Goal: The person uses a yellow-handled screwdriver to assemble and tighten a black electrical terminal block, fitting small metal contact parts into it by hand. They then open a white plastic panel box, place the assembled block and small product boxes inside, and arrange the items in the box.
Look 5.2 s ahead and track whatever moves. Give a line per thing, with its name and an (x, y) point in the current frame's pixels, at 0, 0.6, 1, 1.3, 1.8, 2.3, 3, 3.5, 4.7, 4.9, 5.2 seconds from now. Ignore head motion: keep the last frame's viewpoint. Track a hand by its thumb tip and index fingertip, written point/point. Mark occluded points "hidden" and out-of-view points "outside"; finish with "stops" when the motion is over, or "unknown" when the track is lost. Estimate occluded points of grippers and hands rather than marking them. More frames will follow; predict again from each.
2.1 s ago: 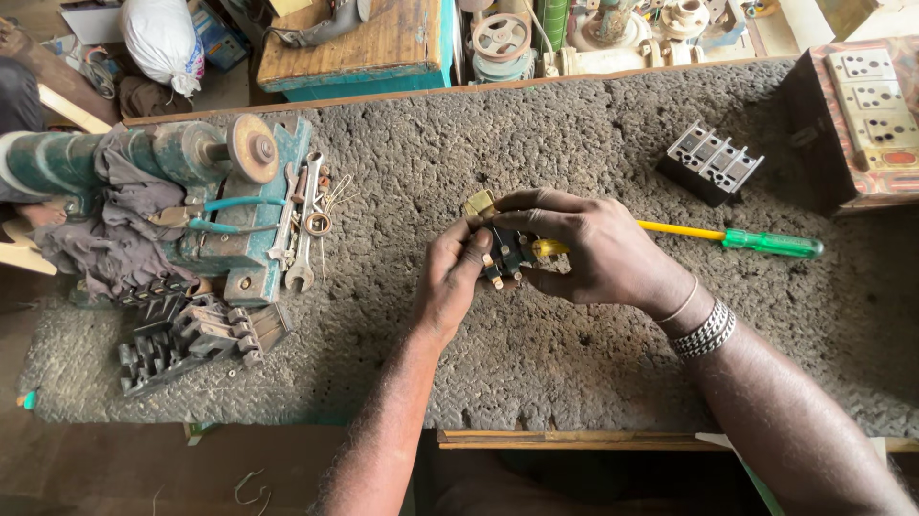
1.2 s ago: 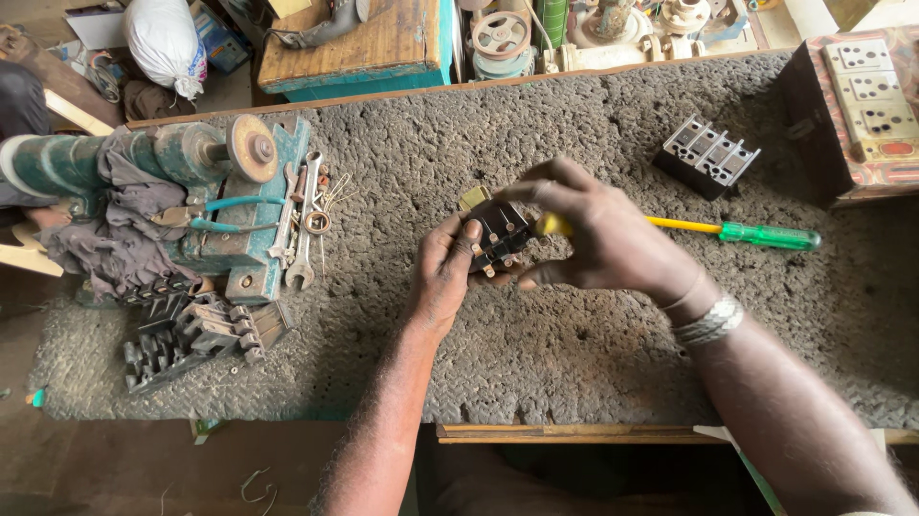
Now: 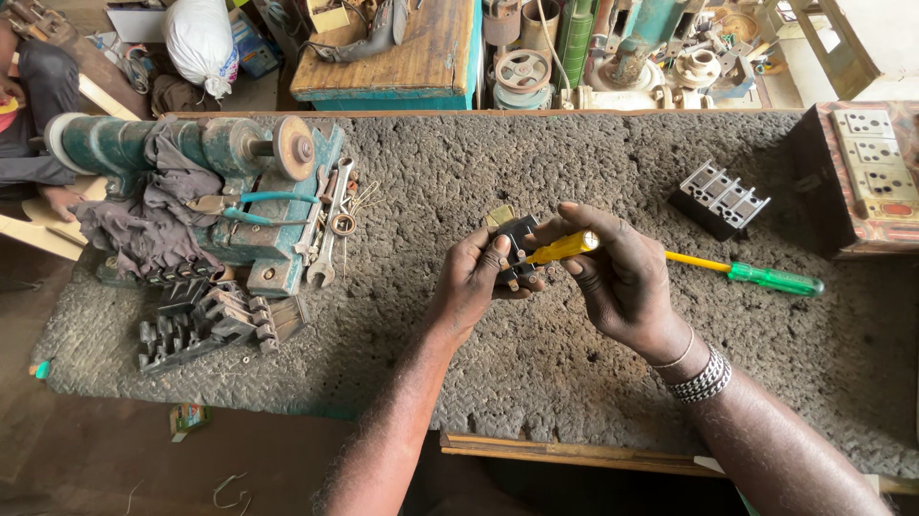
short yellow-handled screwdriver: (557, 249) (558, 254) (550, 276) (550, 281) (555, 284) stops
right hand: (559, 257)/(563, 207) (562, 260)/(569, 197) (569, 281)/(544, 248) (571, 286)/(544, 249) (567, 286)/(553, 254) (576, 287)/(554, 259) (567, 286)/(557, 265) (570, 285)/(562, 263) (536, 297)/(583, 280) (535, 313)/(572, 286) (541, 310)/(573, 293)

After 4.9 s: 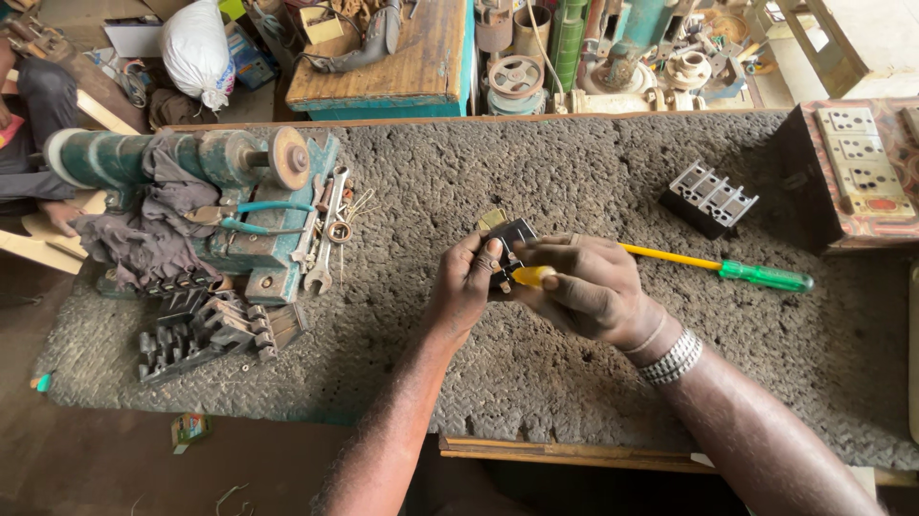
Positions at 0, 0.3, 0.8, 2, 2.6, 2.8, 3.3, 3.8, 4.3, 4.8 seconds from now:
right hand: (514, 305)/(542, 276) (520, 302)/(544, 282) (519, 306)/(539, 275) (503, 300)/(522, 261) (511, 299)/(528, 263) (504, 296)/(520, 270) (519, 287)/(504, 259) (528, 286)/(544, 254) (512, 295)/(534, 268) (528, 287)/(550, 267)

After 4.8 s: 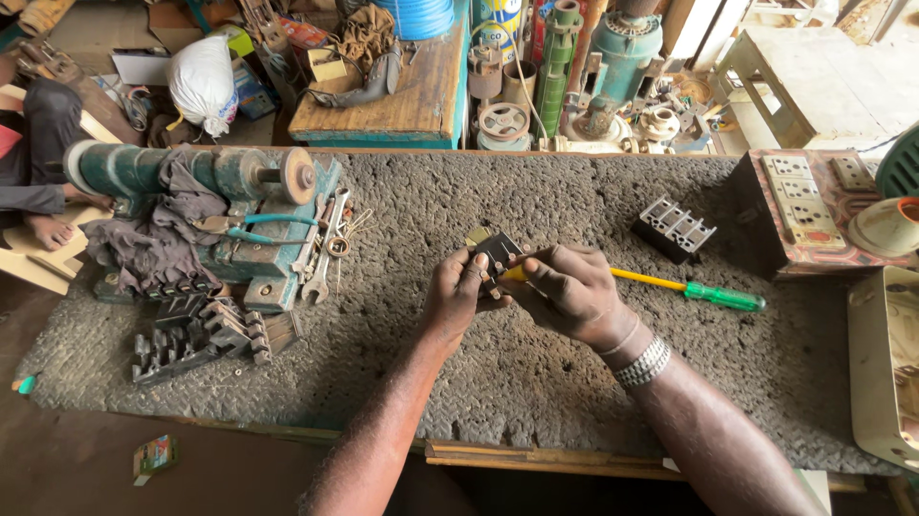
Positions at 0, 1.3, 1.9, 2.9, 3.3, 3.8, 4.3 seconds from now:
black terminal block with brass bracket: (495, 255) (495, 260) (498, 278) stops
short yellow-handled screwdriver: (514, 272) (523, 270) hidden (620, 240) stops
left hand: (482, 254)/(498, 256) (484, 253)/(501, 253) (484, 262)/(493, 262) (503, 288)/(494, 249) (503, 276)/(503, 268) (506, 279)/(498, 259) (475, 297)/(487, 249)
right hand: (507, 288)/(524, 264) (519, 283)/(538, 261) (554, 258)/(554, 221) (526, 298)/(512, 242) (527, 302)/(508, 240) (526, 298)/(513, 244) (532, 278)/(524, 240)

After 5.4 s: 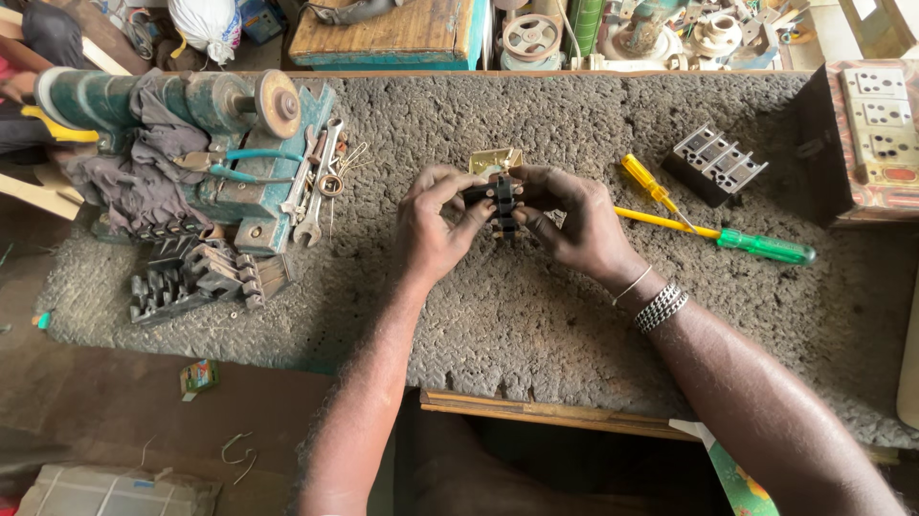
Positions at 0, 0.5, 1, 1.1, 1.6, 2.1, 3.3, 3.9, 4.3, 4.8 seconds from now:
black terminal block with brass bracket: (500, 198) (536, 195) (554, 206) (550, 210) (542, 203) (540, 188) (526, 164) (528, 173) (522, 183) (522, 185)
left hand: (488, 204)/(475, 185) (529, 207)/(528, 188) (530, 218)/(552, 194) (538, 228)/(550, 201) (534, 208)/(537, 198) (531, 200)/(530, 194) (518, 182)/(525, 170) (521, 185)/(527, 174) (523, 196)/(526, 181) (526, 200)/(521, 190)
right hand: (521, 217)/(516, 171) (567, 187)/(554, 157) (580, 179)/(571, 176) (577, 187)/(570, 179) (562, 199)/(559, 179) (568, 182)/(571, 145) (547, 212)/(542, 194) (555, 199)/(557, 182) (549, 198)/(553, 185) (547, 202)/(552, 188)

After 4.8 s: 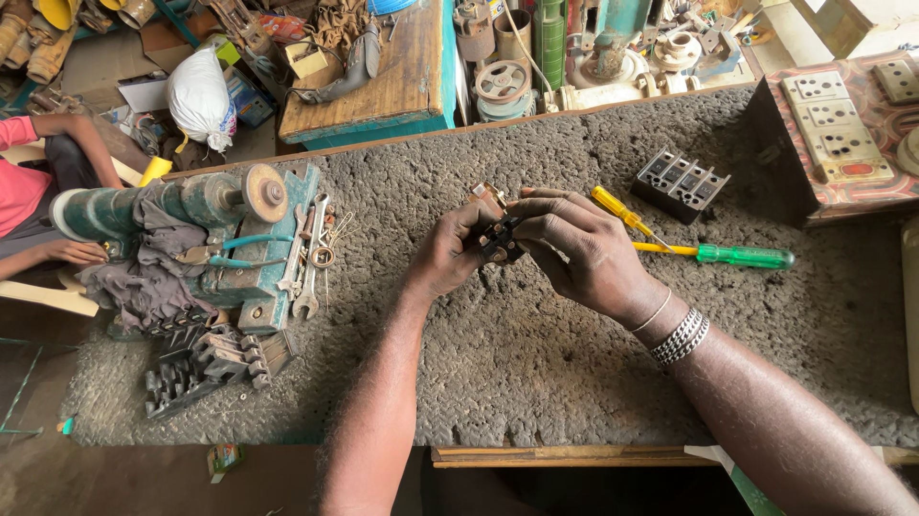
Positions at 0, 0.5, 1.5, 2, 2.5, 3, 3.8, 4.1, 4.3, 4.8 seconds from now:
black terminal block with brass bracket: (498, 234) (501, 231) (503, 229) (505, 232) (513, 229) (512, 220) (491, 214) (489, 217) (492, 211) (473, 206)
short yellow-handled screwdriver: (622, 211) (622, 211) (622, 211) (622, 211) (622, 211) (622, 211) (622, 211) (622, 211) (622, 211) (585, 206)
left hand: (507, 245)/(502, 235) (505, 237)/(501, 236) (507, 239)/(503, 232) (510, 243)/(505, 238) (510, 243)/(507, 241) (518, 237)/(517, 232) (483, 213)/(496, 205) (479, 213)/(493, 206) (472, 218)/(492, 206) (457, 221)/(472, 210)
right hand: (522, 248)/(522, 236) (517, 254)/(512, 241) (522, 249)/(519, 235) (519, 251)/(519, 239) (516, 257)/(511, 242) (516, 240)/(504, 223) (459, 191)/(451, 185) (458, 195)/(447, 189) (462, 181)/(448, 168) (607, 201)/(611, 200)

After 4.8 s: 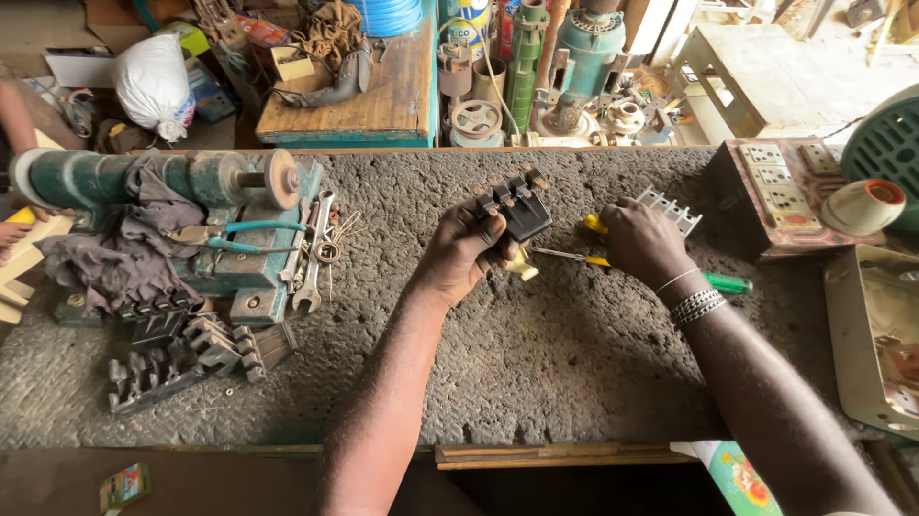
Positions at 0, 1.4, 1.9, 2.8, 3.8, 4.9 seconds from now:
black terminal block with brass bracket: (517, 209) (527, 220) (527, 222) (539, 245) (556, 254) (550, 245)
short yellow-handled screwdriver: (596, 225) (540, 155) (536, 157) (545, 156) (580, 187) (578, 175)
left hand: (504, 221)/(512, 214) (514, 223)/(523, 219) (514, 226)/(524, 221) (520, 245)/(528, 240) (542, 250)/(550, 255) (540, 241)/(542, 248)
right hand: (608, 225)/(609, 225) (528, 178)/(556, 119) (521, 180)/(549, 119) (527, 185)/(557, 127) (570, 192)/(602, 156) (570, 185)/(592, 159)

